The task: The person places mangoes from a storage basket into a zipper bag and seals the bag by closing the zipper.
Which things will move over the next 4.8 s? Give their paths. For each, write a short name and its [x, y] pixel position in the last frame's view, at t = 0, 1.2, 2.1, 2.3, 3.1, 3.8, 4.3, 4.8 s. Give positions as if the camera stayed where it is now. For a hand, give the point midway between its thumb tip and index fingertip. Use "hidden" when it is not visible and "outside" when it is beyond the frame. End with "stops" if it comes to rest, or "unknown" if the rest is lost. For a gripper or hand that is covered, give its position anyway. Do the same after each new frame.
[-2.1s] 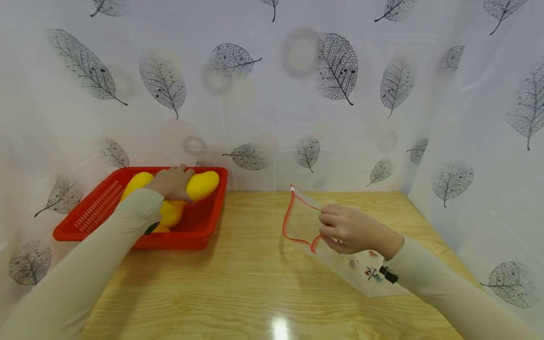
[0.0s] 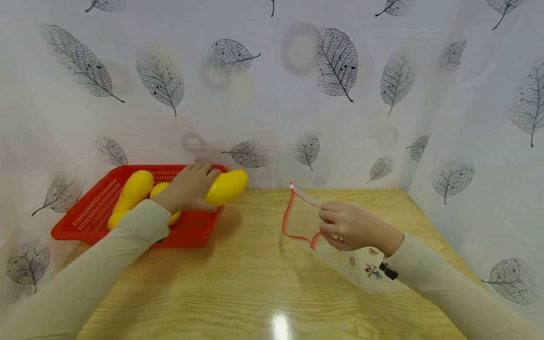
yellow mango: [224, 189] [251, 208] [271, 216] [275, 217] [284, 218] [291, 222] [294, 232] [297, 241]
left hand: [218, 192] [245, 212] [264, 219] [267, 219] [276, 221] [285, 224] [290, 232] [290, 241]

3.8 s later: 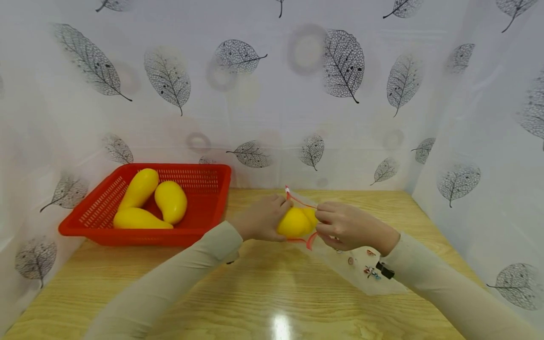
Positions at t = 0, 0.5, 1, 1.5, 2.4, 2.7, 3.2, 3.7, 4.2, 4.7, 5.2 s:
yellow mango: [297, 223] [299, 232] [302, 242] [301, 238] [308, 238] [308, 238] [321, 231] [337, 237] [328, 232] [337, 232] [341, 249]
clear zipper bag with red zipper: [335, 244] [336, 246] [337, 248] [338, 248] [338, 248] [338, 248] [336, 241] [333, 222] [329, 216] [331, 206] [332, 218]
left hand: [290, 225] [295, 233] [294, 242] [278, 231] [282, 224] [284, 224] [296, 201] [309, 178] [305, 172] [305, 161] [299, 171]
right hand: [322, 234] [323, 233] [326, 232] [327, 233] [326, 232] [327, 232] [335, 230] [345, 218] [343, 220] [352, 201] [350, 207]

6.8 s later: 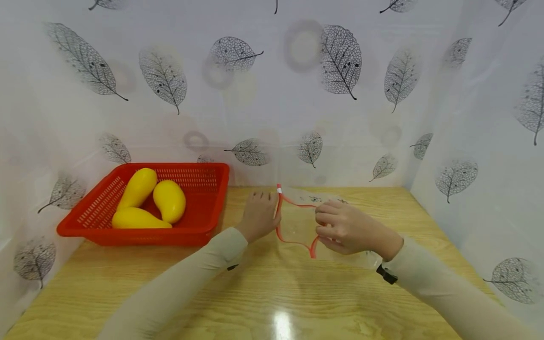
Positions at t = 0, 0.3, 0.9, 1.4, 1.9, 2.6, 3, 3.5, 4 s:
yellow mango: [351, 234] [352, 228] [352, 216] stops
left hand: [276, 206] [275, 207] [261, 206] [250, 205] [230, 188] [198, 181] [189, 180] [181, 180] [174, 187]

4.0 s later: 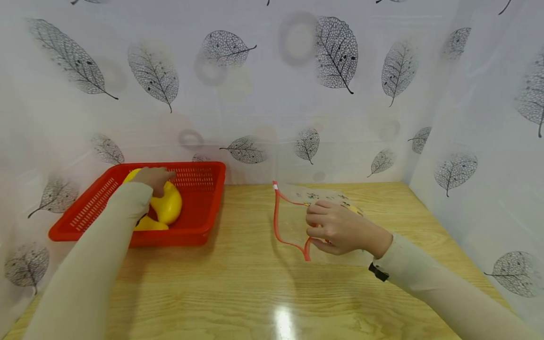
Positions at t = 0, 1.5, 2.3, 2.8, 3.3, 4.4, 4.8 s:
yellow mango: [167, 201] [181, 200] [182, 202] [183, 201] [187, 201] stops
yellow mango: [132, 184] [132, 184] [130, 197] [130, 200] [133, 200] stops
left hand: [169, 188] [179, 195] [180, 195] [180, 197] [186, 196] [187, 201] [189, 202]

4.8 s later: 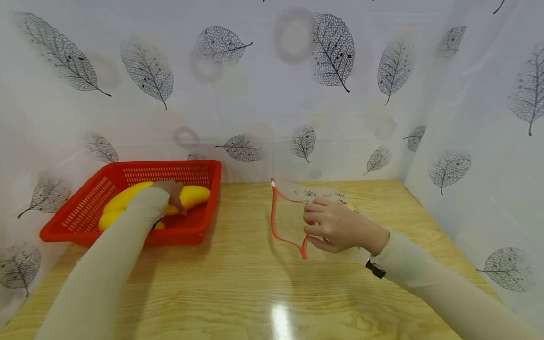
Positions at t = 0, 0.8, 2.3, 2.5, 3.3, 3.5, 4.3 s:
yellow mango: [184, 199] [185, 199] [184, 187] [185, 186] [182, 180] [181, 178] [180, 176]
left hand: [184, 201] [184, 201] [181, 188] [182, 187] [178, 183] [176, 180] [175, 179]

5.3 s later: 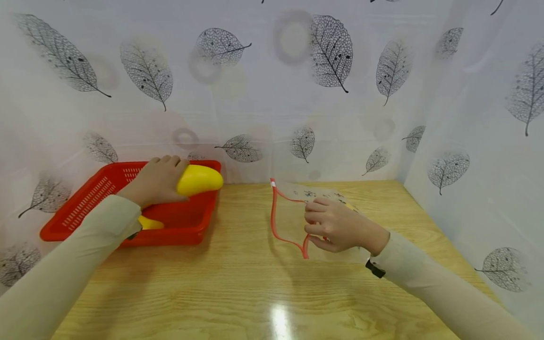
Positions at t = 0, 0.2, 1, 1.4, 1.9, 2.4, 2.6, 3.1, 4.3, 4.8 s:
yellow mango: [195, 180] [199, 182] [216, 190] [223, 194] [231, 200] [238, 203] [240, 203] [247, 204] [265, 208] [272, 209]
left hand: [187, 181] [191, 184] [208, 192] [215, 196] [226, 204] [232, 205] [235, 206] [241, 207] [257, 211] [264, 212]

